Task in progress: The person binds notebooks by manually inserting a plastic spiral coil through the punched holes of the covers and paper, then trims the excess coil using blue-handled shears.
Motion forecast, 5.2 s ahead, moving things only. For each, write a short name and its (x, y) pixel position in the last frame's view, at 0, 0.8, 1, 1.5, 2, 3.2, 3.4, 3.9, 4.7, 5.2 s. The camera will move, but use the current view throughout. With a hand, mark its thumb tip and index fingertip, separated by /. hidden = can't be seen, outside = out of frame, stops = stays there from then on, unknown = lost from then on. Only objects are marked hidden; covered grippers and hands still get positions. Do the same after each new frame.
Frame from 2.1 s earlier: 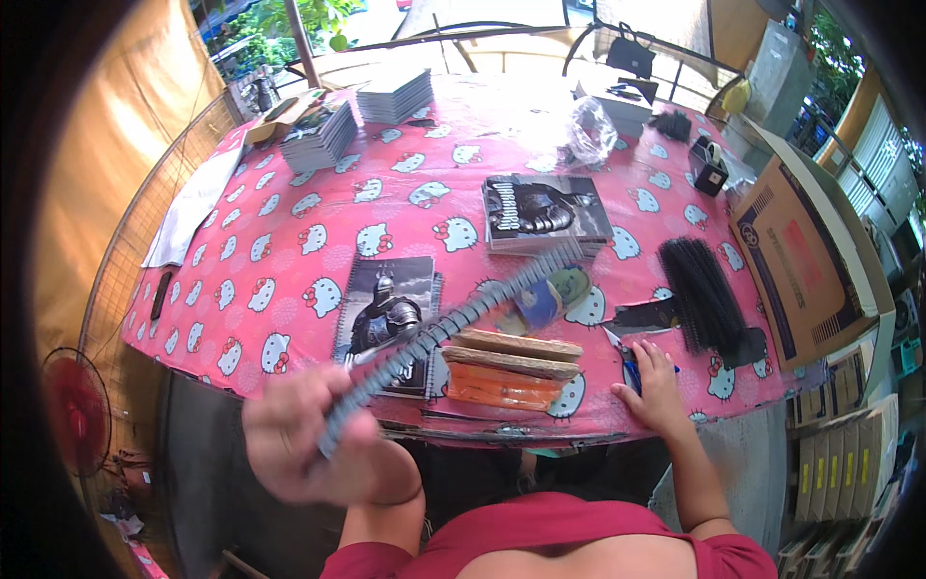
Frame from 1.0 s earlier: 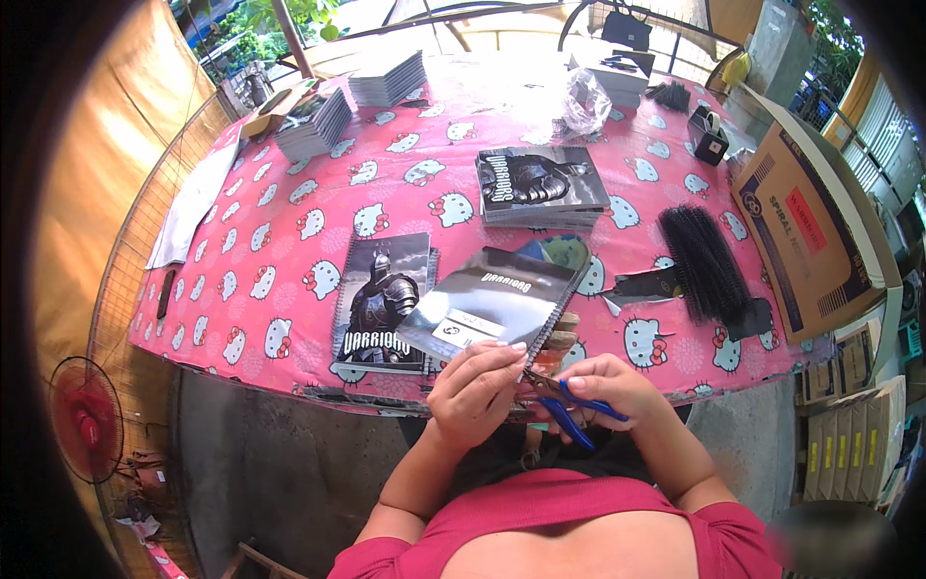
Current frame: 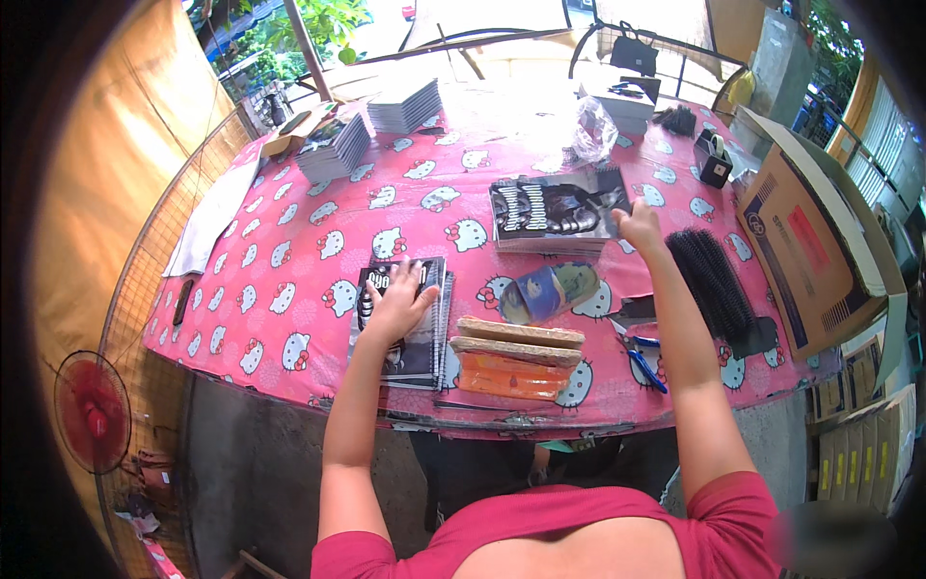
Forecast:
Warriors knight-cover notebook: (557, 207) (515, 339) (520, 332) (524, 330) (535, 339) (540, 337) (542, 335) (538, 338) (526, 341) (532, 345)
blue and green slipper: (550, 292) (550, 292) (550, 292) (550, 292) (550, 292) (550, 292) (550, 292) (550, 292) (550, 292) (576, 275)
black plastic spiral coil: hidden hidden hidden hidden hidden (693, 287) (681, 287) (679, 362) (659, 363) (670, 377)
left hand: (435, 289)/(414, 261) (476, 346)/(444, 307) (474, 336)/(448, 317) (471, 335)/(426, 303) (473, 332)/(453, 297) (602, 356)/(593, 347) (604, 356)/(596, 346) (603, 357)/(594, 345) (597, 361)/(592, 345) (588, 363)/(574, 338)
right hand: (612, 207)/(628, 203) (565, 383)/(583, 341) (558, 381)/(582, 334) (582, 357)/(590, 334) (571, 386)/(604, 331) (673, 263)/(673, 260) (674, 261)/(668, 247) (639, 361)/(643, 341) (612, 351)/(617, 337) (597, 305)/(599, 280)

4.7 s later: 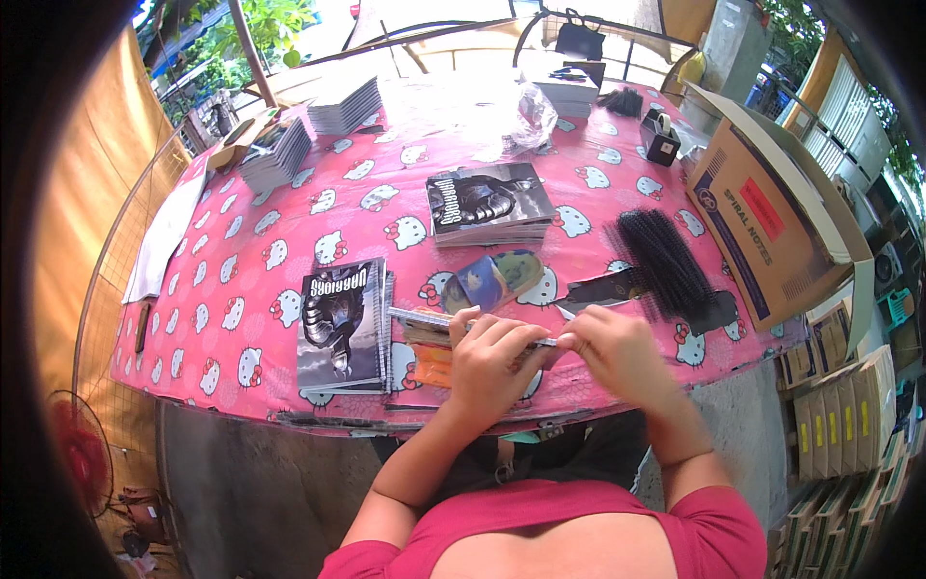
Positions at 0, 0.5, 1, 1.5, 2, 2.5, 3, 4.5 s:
Warriors knight-cover notebook: (472, 333) (481, 335) (485, 329) (500, 334) (491, 331) (496, 327) (442, 329) (344, 314)
blue-handled shears: (596, 342) (596, 342) (596, 342) (596, 342) (596, 342) (596, 342) (591, 361) (598, 339)
blue and green slipper: (491, 281) (526, 261) (577, 289) (593, 267) (517, 268) (501, 275) stops
black plastic spiral coil: (615, 347) (627, 362) (595, 350) (572, 336) (519, 329) (504, 322) (505, 320) (304, 315)
left hand: (550, 349)/(543, 333) (540, 352)/(524, 326) (534, 344)/(511, 324) (490, 336)/(460, 313) (445, 322)/(415, 293) (421, 308)/(410, 288) (490, 376)/(483, 362) (317, 328)/(289, 319)
right hand: (564, 338)/(569, 323) (549, 290)/(550, 265) (575, 319)/(578, 288) (547, 304)/(545, 273) (504, 297)/(500, 265) (524, 310)/(528, 263) (581, 375)/(583, 346) (551, 193)/(575, 180)

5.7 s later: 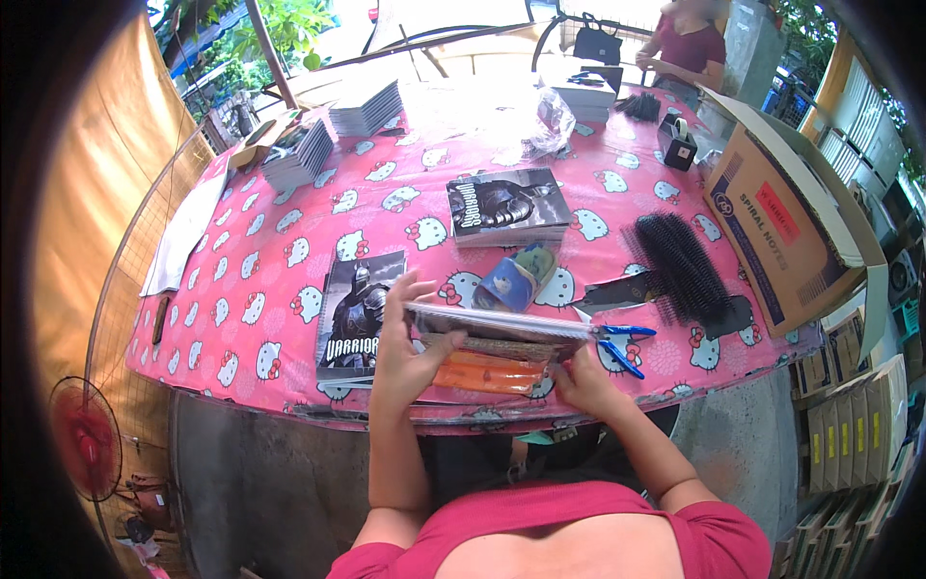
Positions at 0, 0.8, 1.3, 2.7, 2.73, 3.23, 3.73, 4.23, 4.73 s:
blue and green slipper: (517, 278) (517, 278) (517, 278) (539, 263) (593, 258) (628, 285) (527, 286) (451, 291) (439, 279)
black plastic spiral coil: hidden (621, 252) (635, 333) (625, 351) (627, 351) (593, 340) (566, 328) (522, 321) (517, 311)
left hand: (457, 330)/(418, 278) (555, 342)/(549, 294) (558, 338)/(543, 327) (542, 345)/(525, 331) (542, 346)/(525, 332) (525, 340)/(502, 321) (482, 332)/(457, 311) (463, 326)/(429, 300) (426, 320)/(411, 297)
right hand: (552, 369)/(560, 326) (613, 258)/(607, 246) (592, 335)/(590, 320) (562, 297)/(557, 266) (576, 298)/(567, 268) (570, 304)/(569, 271) (556, 297)/(550, 273) (521, 292)/(505, 264) (515, 284)/(502, 251)

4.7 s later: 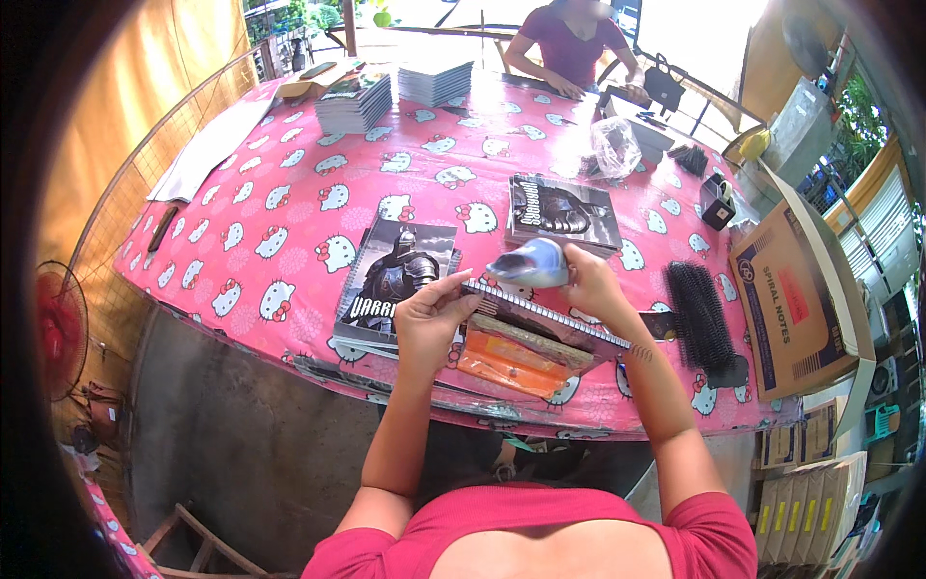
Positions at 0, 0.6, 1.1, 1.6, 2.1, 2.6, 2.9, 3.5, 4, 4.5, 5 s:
Warriors knight-cover notebook: (544, 324) (509, 273) (508, 308) (446, 248) (404, 282) (380, 287) stops
Warriors knight-cover notebook: (561, 213) (561, 213) (561, 213) (561, 213) (573, 212) (592, 240) (580, 315) (533, 330) (560, 326) stops
blue-handled shears: (630, 371) (627, 376) (586, 392) (645, 347) (642, 366) stops
blue and green slipper: (530, 265) (562, 278) stops
black plastic spiral coil: (560, 317) (573, 285) (563, 320) (452, 217) (446, 291) (440, 290) stops
black plastic spiral coil: hidden hidden hidden hidden hidden hidden hidden hidden (680, 309) (668, 355) (666, 364)
left hand: (477, 301)/(468, 274) (546, 371)/(537, 370) (542, 366)/(547, 365) (383, 222)/(366, 215) (444, 243)/(430, 201) (500, 261)/(442, 198) (507, 299)/(505, 275) (499, 335)/(462, 279) (587, 356)/(586, 292) (597, 352)/(592, 338) (600, 349)/(596, 336)
right hand: (559, 291)/(555, 256) (614, 389)/(622, 368) (563, 413)/(567, 384) (625, 361)/(639, 343) (619, 211)/(624, 220) (632, 279)/(647, 265) (608, 353)/(616, 337) (548, 392)/(589, 337) (657, 288)/(664, 285) (630, 361)/(638, 341) (633, 359)/(637, 346)

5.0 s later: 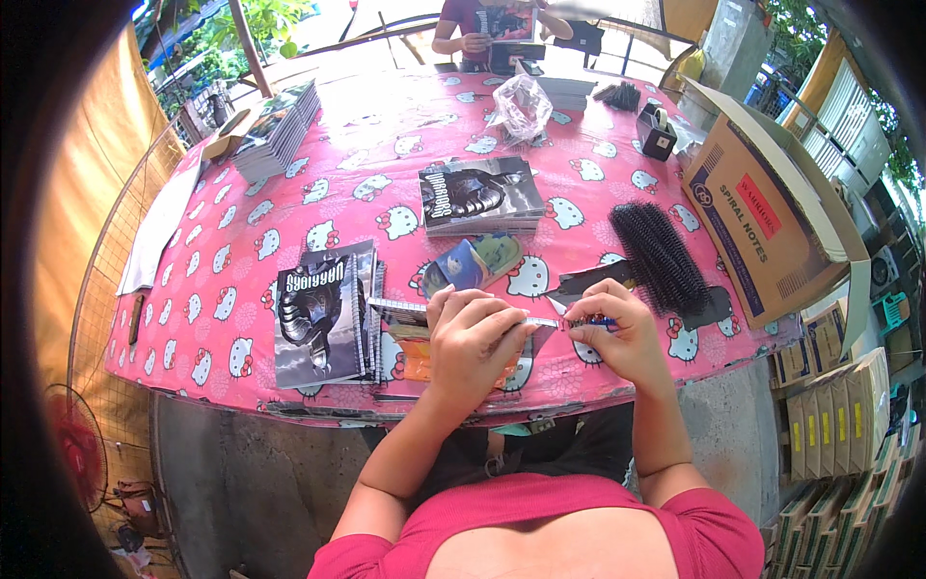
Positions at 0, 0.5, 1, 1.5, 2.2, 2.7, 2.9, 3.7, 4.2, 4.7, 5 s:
Warriors knight-cover notebook: (462, 323) (452, 324) (460, 330) (462, 327) (465, 327) (471, 327) (469, 325) (475, 317) (409, 313) (428, 315) (358, 290)
blue-handled shears: (584, 323) (584, 323) (584, 323) (584, 323) (584, 323) (584, 323) (584, 323) (584, 323) (574, 363) (526, 403) (573, 322)
blue and green slipper: (472, 265) (472, 265) (470, 262) (633, 301) (606, 280) (545, 268) (504, 254) (456, 275) stops
black plastic spiral coil: (611, 326) (599, 331) (606, 344) (610, 339) (575, 327) (539, 322) (524, 317) (489, 313) (470, 304) (491, 318) (322, 265)
left hand: (529, 328)/(520, 316) (527, 332)/(517, 322) (515, 335)/(496, 317) (519, 337)/(501, 319) (489, 330)/(459, 304) (456, 322)/(426, 301) (444, 323)/(410, 299) (403, 305)/(394, 289) (473, 373)/(464, 361) (474, 376)/(472, 366) (294, 327)/(288, 348)
right hand: (571, 329)/(571, 315) (548, 330)/(553, 317) (509, 276)/(509, 248) (605, 290)/(589, 260) (555, 300)/(552, 271) (523, 286)/(517, 261) (503, 285)/(498, 259) (527, 287)/(535, 240) (562, 371)/(567, 338) (528, 379)/(505, 396) (559, 328)/(567, 305)

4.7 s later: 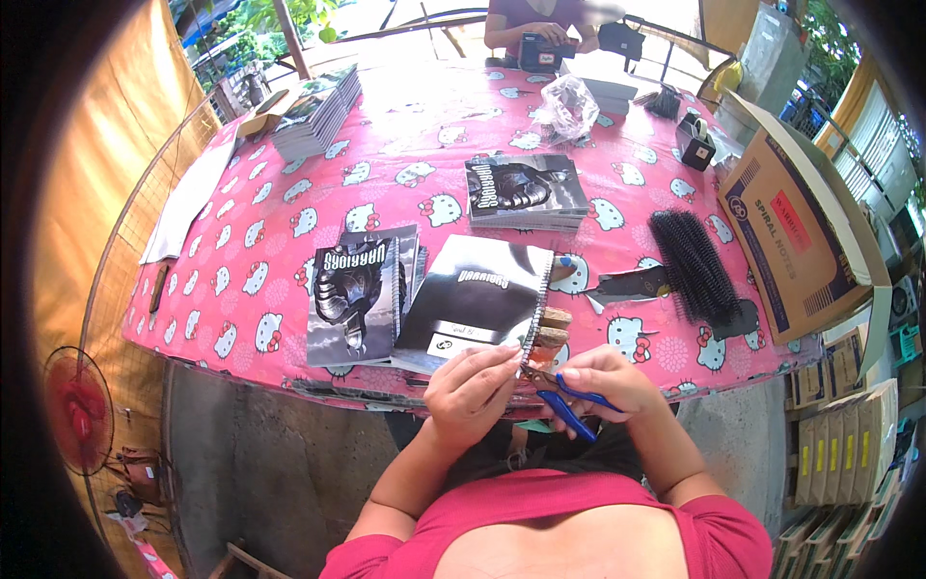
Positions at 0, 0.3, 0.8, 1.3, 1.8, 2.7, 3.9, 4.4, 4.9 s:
Warriors knight-cover notebook: (475, 304) (404, 273) (371, 288) stops
Warriors knight-cover notebook: (525, 185) (525, 185) (525, 188) (539, 248) (509, 311) (520, 310) (515, 312) (504, 324) (503, 317)
blue-handled shears: (567, 398) (613, 323) (622, 335) stops
blue and green slipper: (556, 272) (556, 272) (556, 272) (556, 272) (556, 272) (556, 272) (556, 272) (556, 272) (633, 258)
black plastic spiral coil: (540, 311) (370, 244) (326, 288) stops
black plastic spiral coil: hidden hidden hidden hidden hidden (669, 269) (651, 326) (643, 344) (649, 344)
left hand: (517, 368)/(517, 357) (336, 304)/(326, 325) (318, 307)/(307, 320) (470, 264)/(445, 237) (481, 323)/(430, 280) (586, 326)/(582, 274) (572, 327)/(567, 312) (567, 338)/(564, 322) (569, 337)/(559, 317)
right hand: (570, 375)/(544, 390) (599, 328)/(608, 306) (571, 181)/(597, 178) (594, 282)/(610, 249) (546, 379)/(577, 322) (658, 253)/(656, 244) (598, 332)/(605, 306) (586, 308)/(587, 291) (612, 265)/(606, 252)

